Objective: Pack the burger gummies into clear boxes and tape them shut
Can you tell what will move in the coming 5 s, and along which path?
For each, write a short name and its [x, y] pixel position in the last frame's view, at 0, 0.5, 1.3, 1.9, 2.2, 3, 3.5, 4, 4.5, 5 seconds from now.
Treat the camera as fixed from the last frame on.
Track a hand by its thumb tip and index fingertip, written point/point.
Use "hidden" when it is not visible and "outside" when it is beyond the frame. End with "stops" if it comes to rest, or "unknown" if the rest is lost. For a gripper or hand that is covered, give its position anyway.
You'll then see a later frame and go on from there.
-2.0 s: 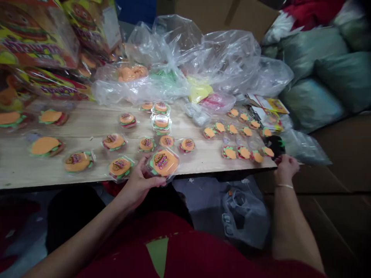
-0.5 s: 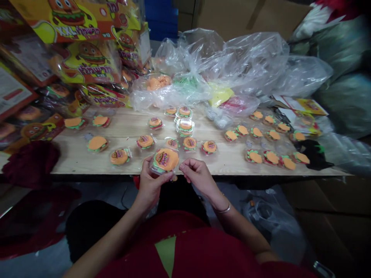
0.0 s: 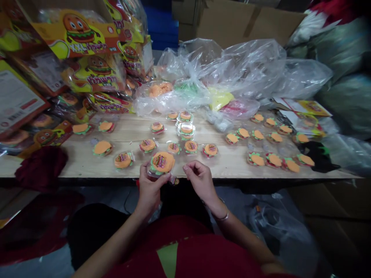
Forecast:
burger gummy in clear box: [162, 163] [145, 157] [123, 136] [127, 135] stops
burger gummy in clear box: [103, 148] [103, 148] [102, 154] [118, 181] [138, 202] [147, 197] [147, 222] [148, 222] [151, 214] [150, 234]
left hand: [171, 174]/[155, 163] [149, 165]/[136, 156] [81, 147]/[84, 150] [98, 170]/[101, 177] [133, 195]/[126, 187] [134, 205]/[137, 188] [135, 209]/[142, 207] [136, 217]/[146, 209] [152, 241]/[158, 223] [139, 220]/[144, 219]
right hand: [183, 166]/[184, 171] [152, 156]/[155, 160] [125, 137]/[123, 135] [114, 172]/[115, 170] [136, 175]/[134, 171] [146, 196]/[143, 186] [149, 205]/[147, 210] [152, 208]/[156, 210] [156, 202]/[158, 203] [155, 223]/[151, 219]

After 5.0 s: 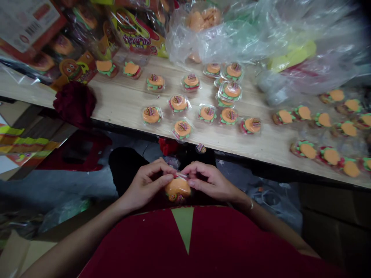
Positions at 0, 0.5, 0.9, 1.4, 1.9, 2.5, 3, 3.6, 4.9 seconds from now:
burger gummy in clear box: [178, 188] [182, 195] [185, 192] [184, 196] [186, 179] [185, 189] [186, 192] [183, 191] [183, 188]
left hand: [172, 176]/[177, 177] [180, 185]/[181, 189] [181, 181]/[180, 181] [183, 183]/[181, 188] [175, 172]/[177, 169] [177, 181]/[176, 181] [179, 186]/[180, 183] [178, 182]/[176, 187] [175, 180]/[176, 179]
right hand: [188, 183]/[183, 177] [185, 186]/[186, 188] [187, 179]/[186, 180] [187, 182]/[188, 184] [199, 173]/[195, 170] [198, 180]/[198, 182] [185, 183]/[185, 184] [183, 181]/[185, 183] [182, 175]/[182, 176]

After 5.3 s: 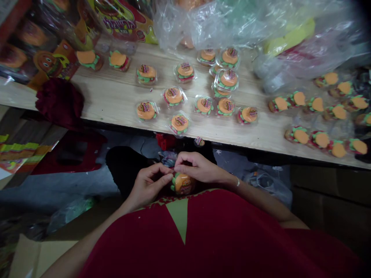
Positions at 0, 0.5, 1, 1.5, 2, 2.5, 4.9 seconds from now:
burger gummy in clear box: [182, 183] [183, 180] [185, 179] [196, 137] [209, 130] [229, 126] hidden
left hand: [175, 176]/[172, 177] [174, 169]/[167, 176] [172, 167]/[170, 175] [185, 131]/[181, 138] [191, 130]/[186, 141] [212, 128]/[205, 136] unknown
right hand: [177, 169]/[180, 171] [186, 164]/[189, 169] [189, 166]/[187, 164] [212, 139]/[208, 146] [208, 149]/[194, 165] [233, 142]/[211, 157] outside

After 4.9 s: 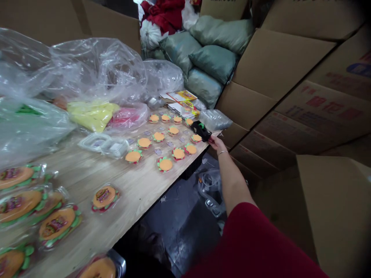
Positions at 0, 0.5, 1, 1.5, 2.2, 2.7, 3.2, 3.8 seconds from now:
burger gummy in clear box: hidden [51, 267] outside outside outside [83, 265] [82, 264] [87, 252]
right hand: [211, 132]/[211, 133] [198, 144]/[196, 146] outside outside outside outside/[105, 272] [88, 276]/[104, 276] unknown

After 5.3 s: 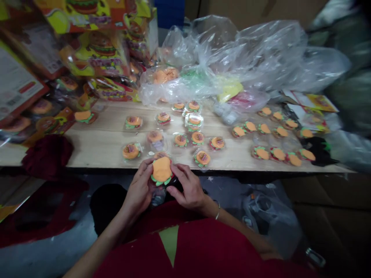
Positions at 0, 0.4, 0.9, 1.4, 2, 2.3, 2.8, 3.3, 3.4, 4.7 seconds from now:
burger gummy in clear box: [162, 171] [176, 186] [195, 205] [184, 198] [182, 192] [179, 191] [179, 198] [178, 196] [177, 195] [173, 198]
right hand: [167, 191]/[169, 165] [220, 174]/[218, 171] [219, 200]/[215, 187] [203, 217]/[190, 190] [197, 188]/[190, 182] [192, 184]/[187, 183] [182, 185]/[183, 189] [186, 186]/[182, 186] [187, 187]/[182, 186] [175, 209]/[173, 188]

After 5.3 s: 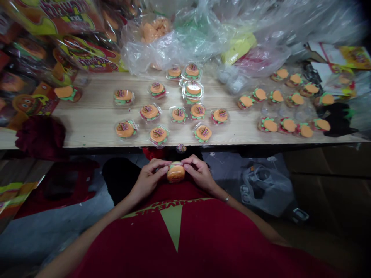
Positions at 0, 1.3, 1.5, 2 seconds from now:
left hand: [169, 167]/[172, 165] [168, 170]/[169, 171] [168, 172]/[166, 175] [170, 173]/[168, 176]
right hand: [185, 165]/[182, 165] [171, 169]/[171, 170] [170, 171]/[171, 172] [172, 172]/[171, 172]

